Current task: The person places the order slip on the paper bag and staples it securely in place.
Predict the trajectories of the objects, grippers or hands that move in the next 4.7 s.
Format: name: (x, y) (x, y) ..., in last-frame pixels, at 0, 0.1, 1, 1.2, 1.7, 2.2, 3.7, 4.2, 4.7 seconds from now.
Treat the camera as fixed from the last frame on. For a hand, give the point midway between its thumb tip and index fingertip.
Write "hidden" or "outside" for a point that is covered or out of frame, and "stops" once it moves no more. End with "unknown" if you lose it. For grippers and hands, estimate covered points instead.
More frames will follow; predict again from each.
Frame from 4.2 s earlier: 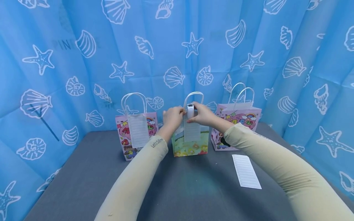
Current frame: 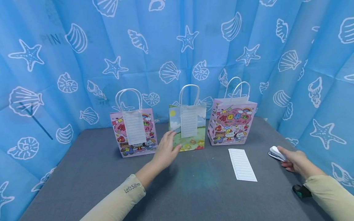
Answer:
left hand: (183, 138) (183, 138) (189, 144) (196, 147) (212, 150) (225, 155) (242, 160) (240, 155) (238, 150)

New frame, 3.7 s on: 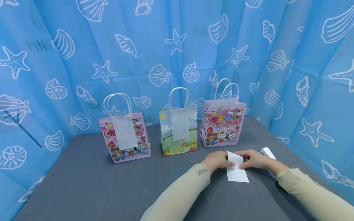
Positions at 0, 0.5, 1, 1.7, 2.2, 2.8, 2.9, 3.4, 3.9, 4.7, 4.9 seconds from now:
white order slip: (236, 167) (236, 167) (232, 160) (231, 152) (230, 143) (228, 132) (227, 130) (227, 123) stops
left hand: (234, 160) (232, 156) (229, 151) (228, 142) (228, 135) (225, 124) (225, 122) (223, 117) (220, 103) (223, 107) (223, 109)
right hand: (238, 160) (240, 157) (243, 142) (243, 134) (243, 127) (242, 118) (241, 116) (241, 110) (240, 107) (240, 107) (242, 102)

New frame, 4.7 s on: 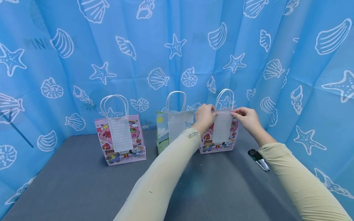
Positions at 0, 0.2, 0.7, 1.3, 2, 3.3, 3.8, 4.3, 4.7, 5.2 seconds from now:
white stapler: (262, 164) (262, 164) (262, 164) (262, 164) (262, 164) (262, 163) (262, 158) (262, 152) (262, 147) (259, 144)
right hand: (236, 112) (238, 108) (234, 113) (233, 113) (255, 121) (271, 159) unknown

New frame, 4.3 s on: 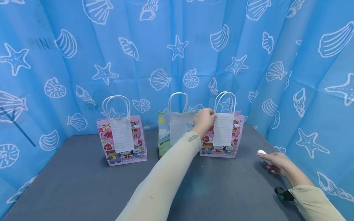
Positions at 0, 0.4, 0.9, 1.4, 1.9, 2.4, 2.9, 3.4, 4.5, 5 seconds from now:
white stapler: (264, 154) (264, 149) (262, 146) (259, 142) (260, 137) (252, 128) (238, 112) (227, 111) (222, 113) (221, 113)

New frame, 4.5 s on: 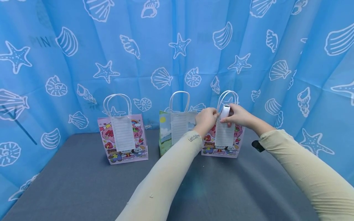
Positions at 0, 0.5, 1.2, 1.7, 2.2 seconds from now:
white stapler: (225, 113) (223, 112) (223, 113) (247, 105) (263, 120)
left hand: (222, 116) (221, 116) (221, 115) (220, 110) (211, 115)
right hand: (224, 116) (224, 117) (224, 115) (245, 105) (260, 115)

